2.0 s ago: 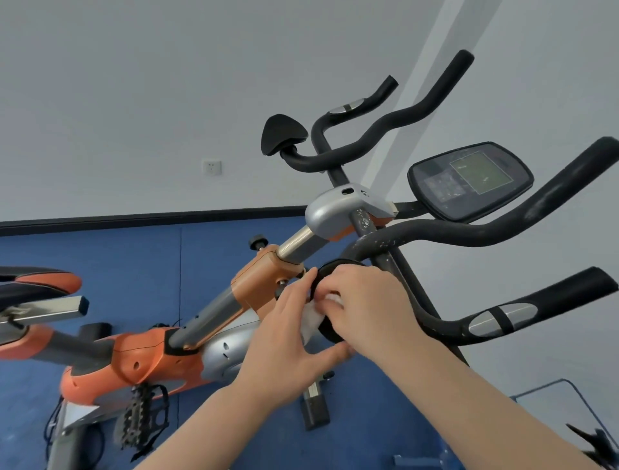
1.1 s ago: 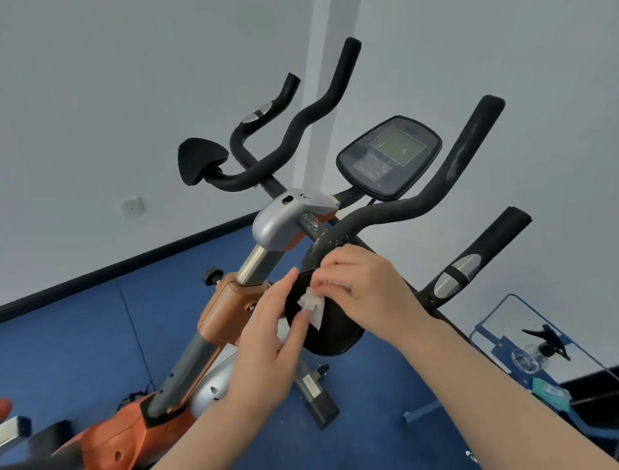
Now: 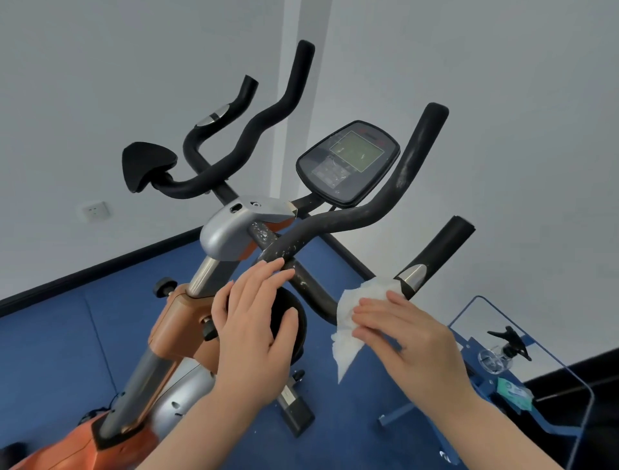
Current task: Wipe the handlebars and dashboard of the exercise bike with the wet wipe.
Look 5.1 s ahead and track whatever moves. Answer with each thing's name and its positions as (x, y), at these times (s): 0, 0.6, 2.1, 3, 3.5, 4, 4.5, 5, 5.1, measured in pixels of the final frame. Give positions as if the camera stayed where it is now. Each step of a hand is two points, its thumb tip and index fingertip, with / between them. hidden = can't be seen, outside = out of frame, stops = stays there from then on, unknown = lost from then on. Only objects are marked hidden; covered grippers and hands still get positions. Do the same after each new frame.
white wet wipe: (356, 315) (305, 301) (405, 283) (447, 234) (385, 283) (306, 299) (300, 291) (267, 228) (266, 240)
left hand: (289, 308)/(298, 275) (286, 316)/(267, 259) (353, 303)/(357, 281) (365, 313)/(362, 312) (347, 302)/(350, 300) (277, 301)/(230, 260) (281, 299)/(232, 262) (248, 282)/(239, 278) (244, 283)/(242, 286)
right hand: (360, 326)/(354, 318) (302, 292)/(312, 299) (412, 289)/(396, 270) (470, 208)/(457, 198) (384, 289)/(375, 280) (308, 278)/(321, 288) (296, 270)/(311, 282) (276, 223)/(268, 210) (266, 250)/(256, 239)

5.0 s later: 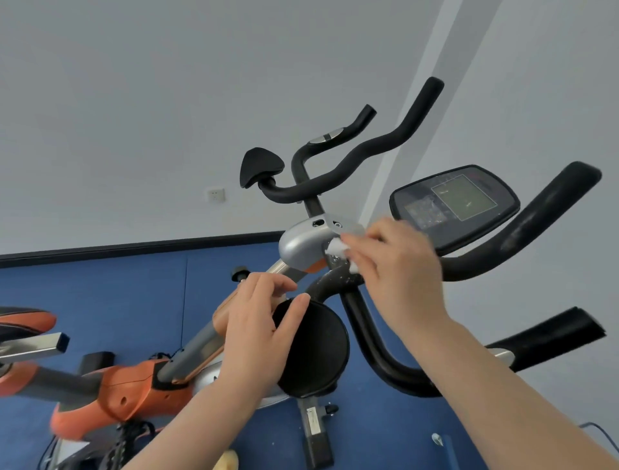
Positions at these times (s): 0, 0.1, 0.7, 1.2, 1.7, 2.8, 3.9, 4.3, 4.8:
white wet wipe: (340, 251) (336, 263) (333, 287) (354, 275) (396, 252) (397, 272) (475, 263) (450, 244) (452, 247)
left hand: (306, 297)/(299, 290) (302, 297)/(299, 299) (301, 301)/(292, 305) (301, 299)/(294, 309) (318, 288)/(318, 287) (325, 287)/(324, 280) (396, 248)/(409, 245) (396, 258)/(410, 245) (396, 258)/(408, 245)
right hand: (350, 250)/(347, 235) (333, 272)/(327, 259) (316, 271)/(317, 274) (338, 260)/(354, 267) (399, 231)/(395, 236) (400, 253)/(393, 251) (499, 251)/(485, 248) (447, 258)/(428, 249) (448, 251)/(446, 246)

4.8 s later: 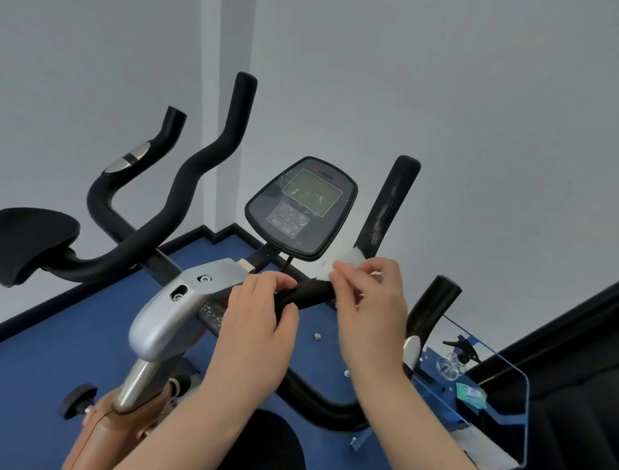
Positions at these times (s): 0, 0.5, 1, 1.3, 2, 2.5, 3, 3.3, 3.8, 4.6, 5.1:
white wet wipe: (339, 263) (320, 277) (411, 186) (389, 179) (362, 237) (409, 161) (410, 171) (400, 214) (373, 178) (264, 302) (212, 367)
left hand: (294, 299)/(301, 281) (310, 271)/(319, 263) (343, 246)/(349, 252) (349, 252)/(354, 256) (320, 250)/(331, 245) (329, 248)/(338, 244) (333, 250)/(338, 250) (336, 249)/(339, 250) (328, 258)/(336, 251) (233, 366)/(238, 349) (178, 403)/(192, 380)
right hand: (337, 269)/(332, 263) (312, 289)/(303, 285) (427, 188)/(418, 186) (397, 198)/(393, 195) (369, 239)/(356, 237) (422, 161)/(409, 143) (429, 165)/(415, 150) (411, 209)/(407, 236) (401, 189)/(387, 182) (264, 303)/(249, 303) (214, 372)/(189, 374)

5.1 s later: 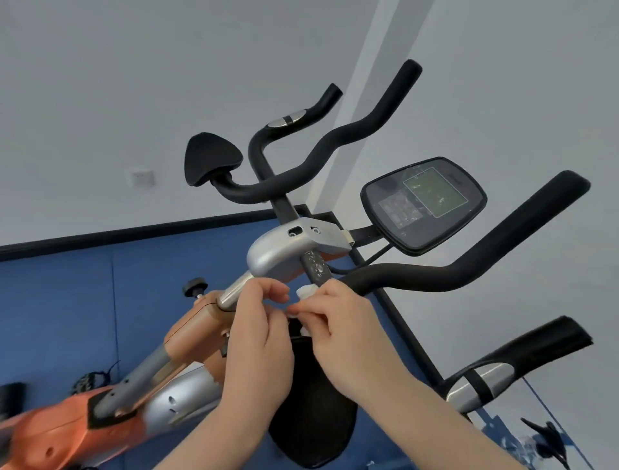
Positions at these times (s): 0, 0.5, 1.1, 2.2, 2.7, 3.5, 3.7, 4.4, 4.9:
white wet wipe: (306, 296) (304, 250) (314, 275) (308, 278) (306, 277) (321, 260) (323, 264) (317, 271) (309, 277)
right hand: (306, 299)/(287, 293) (310, 247)/(298, 249) (314, 281)/(316, 265) (304, 275)/(316, 272) (295, 274)/(308, 275) (326, 253)/(332, 259) (329, 263)/(334, 261) (318, 261)/(325, 266) (309, 266)/(317, 271)

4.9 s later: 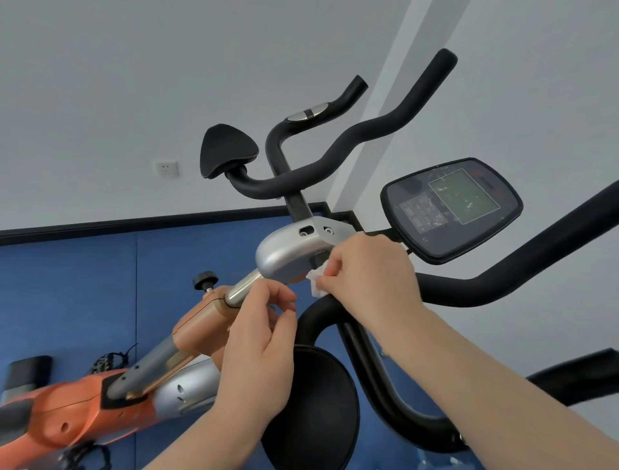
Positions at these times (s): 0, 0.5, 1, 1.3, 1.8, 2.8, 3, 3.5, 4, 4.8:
white wet wipe: (317, 280) (328, 275) (330, 271) (292, 223) (333, 214) (354, 214) (348, 234) (453, 224) (437, 185) (483, 206)
left hand: (287, 311)/(300, 303) (280, 305)/(290, 300) (289, 310)/(291, 296) (266, 235)/(276, 226) (299, 226)/(312, 213) (334, 210)/(345, 210) (343, 210)/(350, 214) (375, 209)/(378, 217) (374, 208)/(376, 220) (374, 210)/(376, 222)
right hand: (318, 269)/(327, 274) (334, 266)/(336, 267) (336, 267)/(335, 272) (297, 228)/(298, 226) (328, 221)/(321, 236) (341, 219)/(330, 231) (362, 231)/(341, 224) (428, 244)/(425, 229) (395, 211)/(421, 182) (418, 214)/(467, 201)

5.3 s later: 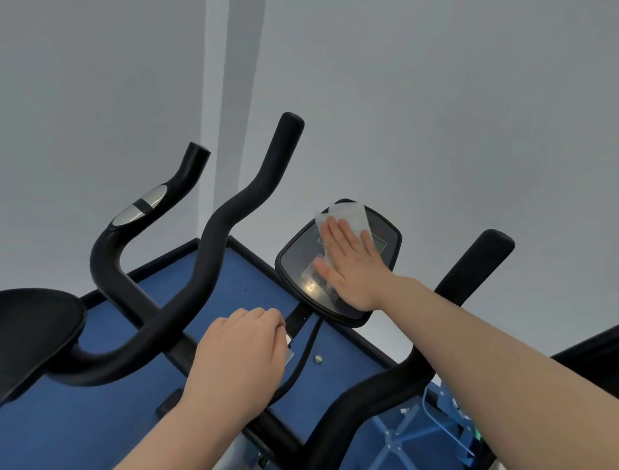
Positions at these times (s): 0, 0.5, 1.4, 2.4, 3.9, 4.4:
white wet wipe: (343, 225) (329, 230) (315, 290) (363, 263) (304, 252) (360, 300)
left hand: (283, 314)/(288, 320) (280, 312)/(286, 320) (280, 315)/(284, 323) (278, 317)/(282, 322) (271, 313)/(275, 320) (280, 317)/(285, 324)
right hand: (316, 259)/(324, 224) (325, 235)/(331, 202) (318, 306)/(305, 261) (334, 291)/(359, 249) (284, 283)/(292, 240) (327, 328)/(348, 287)

